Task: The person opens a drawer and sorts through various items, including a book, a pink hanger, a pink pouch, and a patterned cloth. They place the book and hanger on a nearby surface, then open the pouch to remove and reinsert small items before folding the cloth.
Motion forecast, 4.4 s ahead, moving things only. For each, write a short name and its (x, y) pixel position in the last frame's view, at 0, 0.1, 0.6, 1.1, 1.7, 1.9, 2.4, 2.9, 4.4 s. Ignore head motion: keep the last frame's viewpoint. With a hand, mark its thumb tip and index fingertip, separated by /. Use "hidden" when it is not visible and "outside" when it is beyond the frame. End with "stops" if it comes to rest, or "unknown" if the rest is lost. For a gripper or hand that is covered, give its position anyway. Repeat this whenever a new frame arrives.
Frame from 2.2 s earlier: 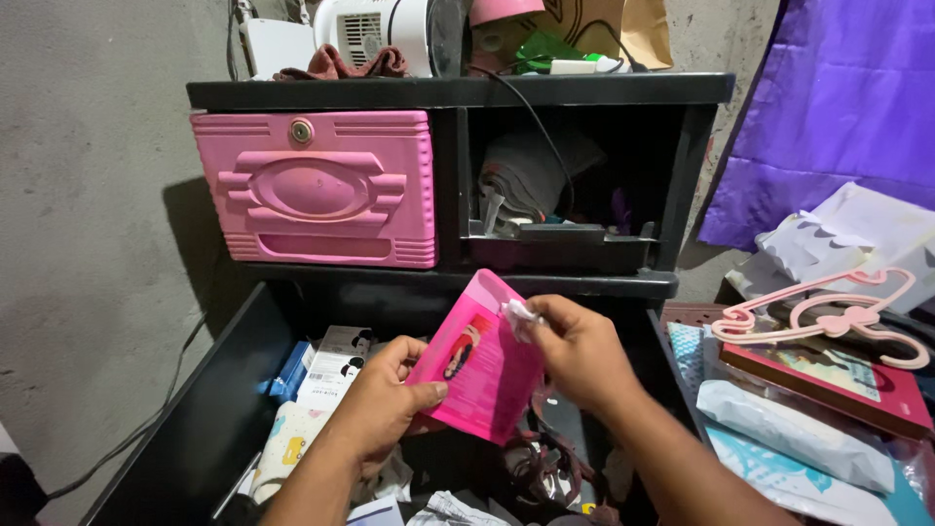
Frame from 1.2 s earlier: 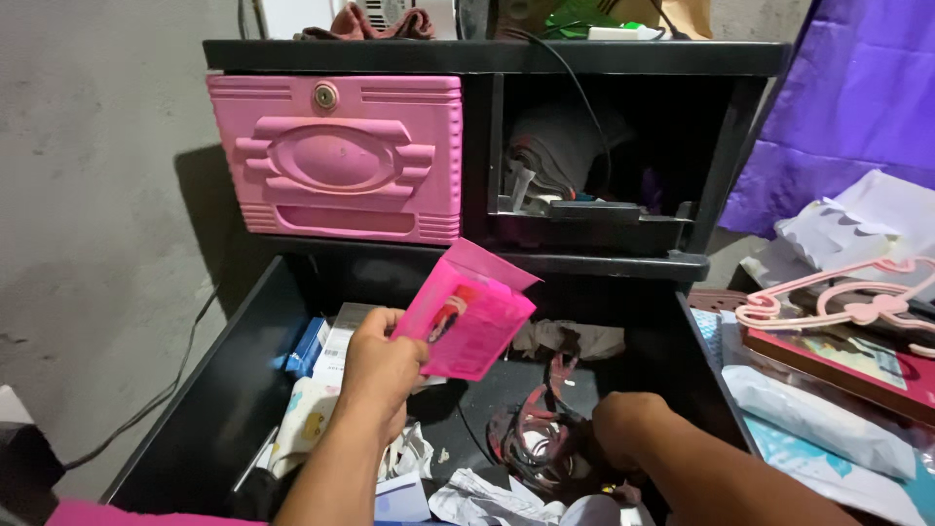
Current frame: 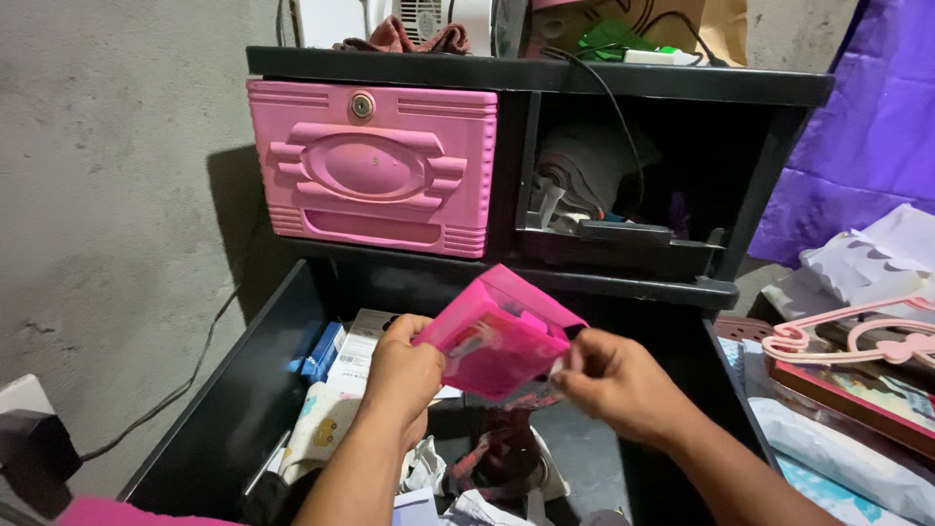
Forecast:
pink plastic box: (497, 335) (497, 340) (527, 331) (583, 351) (586, 354) (586, 357) (582, 365) (568, 375) (482, 337)
clear plastic scrap: (535, 389) (523, 372) (527, 356) (554, 393) (551, 395) (553, 397) (555, 402) (566, 385) hidden
left hand: (440, 361)/(449, 332) (450, 367)/(456, 338) (469, 357)/(485, 308) (506, 389)/(524, 308) (511, 397)/(535, 334) (519, 401)/(542, 331) (519, 410)/(545, 331) (511, 401)/(517, 322) (425, 368)/(417, 337)
right hand: (554, 371)/(574, 374) (555, 359)/(561, 352) (555, 344)/(540, 331) (536, 365)/(510, 358) (541, 384)/(515, 372) (535, 390)/(515, 382) (548, 387)/(524, 378) (583, 372)/(551, 377) (549, 487)/(548, 460)

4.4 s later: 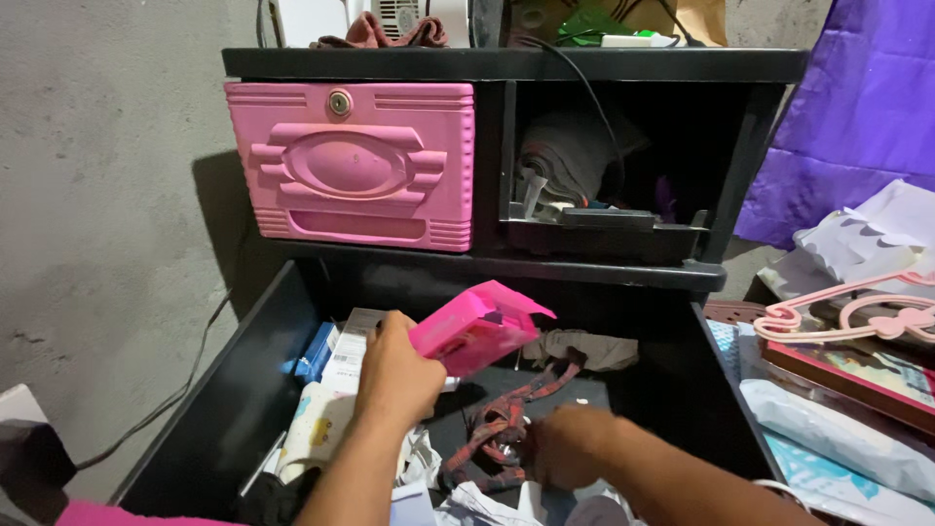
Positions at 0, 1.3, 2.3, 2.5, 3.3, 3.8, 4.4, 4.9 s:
pink plastic box: (478, 329) (511, 342) (491, 337) (503, 342) (513, 340) (499, 327) (480, 313) (482, 316)
crumpled white tissue: hidden hidden (567, 354) (565, 322) (565, 313) (539, 335) hidden hidden
left hand: (423, 361)/(413, 332) (462, 395)/(467, 354) (438, 383)/(452, 351) (460, 396)/(473, 355) (467, 395)/(484, 344) (458, 375)/(457, 343) (445, 358)/(430, 330) (434, 358)/(425, 332)
right hand: (550, 471)/(549, 445) (567, 330)/(554, 317) (575, 344)/(563, 339) (579, 313)/(572, 303) (582, 305)/(600, 311) (581, 332)/(556, 329) (608, 387)/(605, 384) (573, 339)/(570, 321)

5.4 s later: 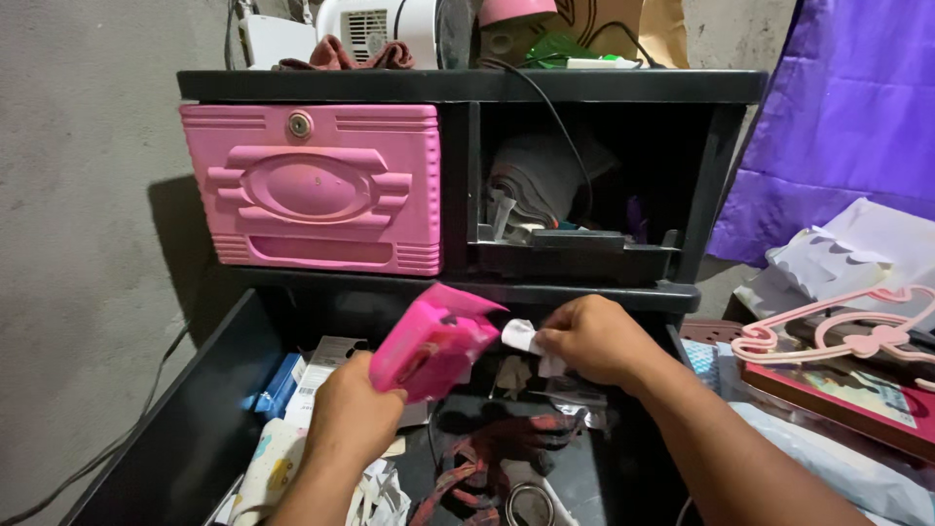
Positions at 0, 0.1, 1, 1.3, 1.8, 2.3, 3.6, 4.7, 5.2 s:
pink plastic box: (434, 343) (458, 360) (456, 347) (453, 354) (448, 344) (440, 348) (418, 340) (447, 369) (448, 371)
clear wrapper with white label: (529, 345) (516, 346) (475, 349) (482, 341) hidden hidden hidden hidden hidden
white digital thermometer: hidden hidden hidden hidden hidden hidden (519, 362) (521, 333) (522, 337)
left hand: (403, 390)/(391, 366) (418, 410)/(415, 375) (430, 406)/(434, 377) (427, 406)/(426, 380) (417, 392)/(412, 368) (399, 393)/(384, 372) (390, 386)/(373, 367) (401, 412)/(397, 382) (402, 414)/(399, 389)
right hand: (542, 344)/(544, 339) (533, 342)/(534, 330) (497, 320)/(496, 304) (494, 342)/(486, 354) (499, 345)/(495, 331) (575, 410)/(586, 402) (537, 353)/(532, 352) (561, 317)/(543, 334) (559, 321)/(535, 336)

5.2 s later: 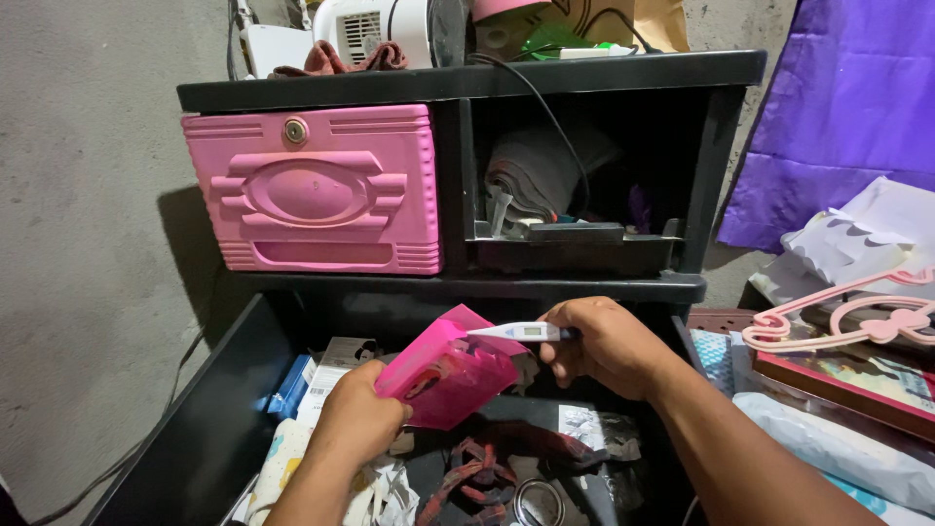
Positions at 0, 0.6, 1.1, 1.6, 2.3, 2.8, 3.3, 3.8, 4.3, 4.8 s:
pink plastic box: (450, 368) (451, 368) (446, 364) (444, 365) (441, 367) (427, 364) (436, 355) (439, 354) (439, 353) (448, 351)
white digital thermometer: (522, 332) (513, 325) (516, 317) (514, 321) (518, 319) (553, 262) (538, 189) (534, 206) (561, 218) (561, 218)
left hand: (405, 412)/(402, 387) (409, 416)/(406, 392) (406, 411)/(403, 388) (405, 413)/(400, 391) (403, 411)/(404, 390) (387, 402)/(383, 389) (393, 389)/(392, 372) (393, 393)/(394, 375) (391, 393)/(387, 374) (414, 394)/(400, 374)
right hand: (558, 315)/(535, 331) (546, 315)/(532, 327) (552, 311)/(531, 313) (552, 313)/(529, 317) (559, 315)/(536, 317) (583, 279)/(577, 269) (583, 198)/(572, 176) (565, 210)/(563, 196) (564, 299)/(557, 292) (592, 441)/(583, 422)

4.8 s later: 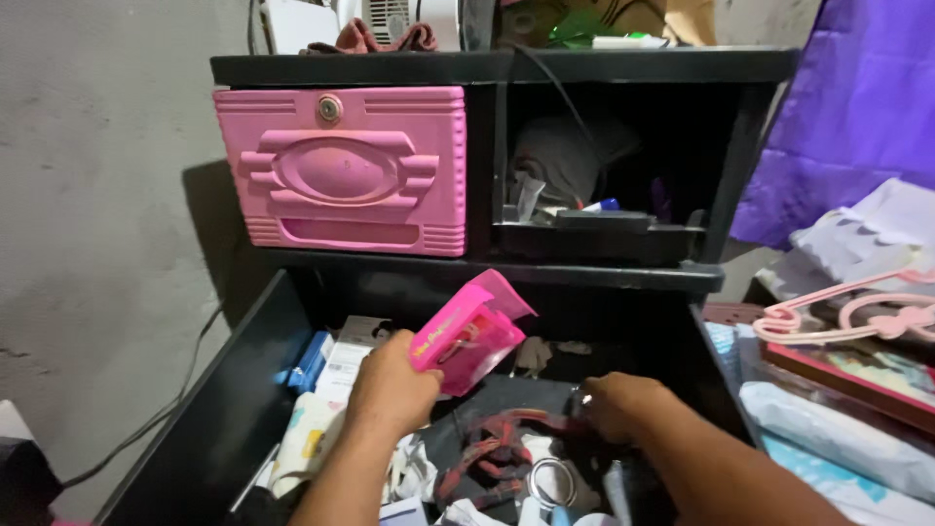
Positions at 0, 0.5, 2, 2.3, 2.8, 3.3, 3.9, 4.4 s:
pink plastic box: (470, 333) (463, 333) (509, 415) (505, 419) (512, 409) (515, 418) (509, 423) (513, 427)
orange and silver sachet: (583, 400) (587, 394) (496, 332) (493, 343) (492, 344) (505, 336) (503, 344) (507, 335)
red plaid fabric strap: (497, 446) (513, 430) hidden hidden hidden hidden hidden hidden
left hand: (437, 373)/(423, 353) (434, 373)/(415, 357) (486, 345)/(484, 329) (469, 329)/(474, 325) (464, 326)/(473, 320) (480, 345)/(488, 334) (483, 344)/(487, 332) (487, 351)/(491, 339)
right hand: (603, 425)/(593, 406) (578, 372)/(574, 373) (503, 321)/(497, 324) (503, 327)/(487, 317) (520, 319)/(499, 329) (503, 333)/(492, 326) (496, 346)/(485, 339) (506, 318)/(498, 327)

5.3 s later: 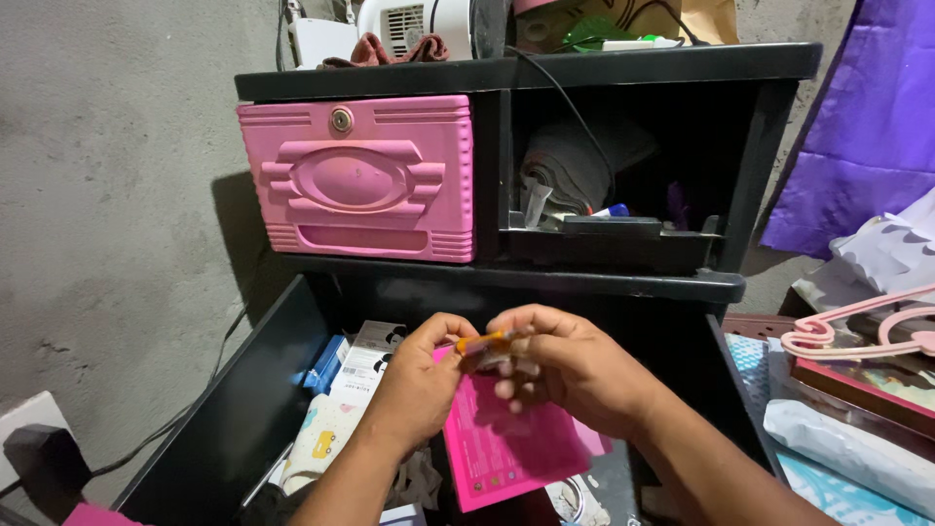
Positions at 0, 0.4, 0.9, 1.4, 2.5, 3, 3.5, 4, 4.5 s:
pink plastic box: (514, 435) (519, 424) (478, 346) (520, 368) (473, 327) (485, 330) (483, 334) (476, 337) (482, 348)
orange and silver sachet: (489, 351) (512, 330) (546, 319) (547, 323) hidden hidden hidden hidden hidden
white paper scrap: hidden hidden hidden hidden hidden hidden (537, 436) (575, 322) (560, 344)
left hand: (469, 349)/(477, 347) (478, 342)/(478, 319) (404, 320)/(418, 307) (475, 391)/(479, 360) (442, 359)/(427, 334) (455, 358)/(436, 329) (453, 360)/(436, 333) (436, 369)/(433, 339) (443, 379)/(443, 348)
right hand: (522, 336)/(497, 334) (533, 323)/(519, 309) (566, 315)/(551, 316) (565, 332)/(559, 323) (578, 475)/(554, 446) (561, 486)/(550, 461) (554, 452)/(557, 436) (592, 318)/(576, 317) (564, 341)/(559, 330)

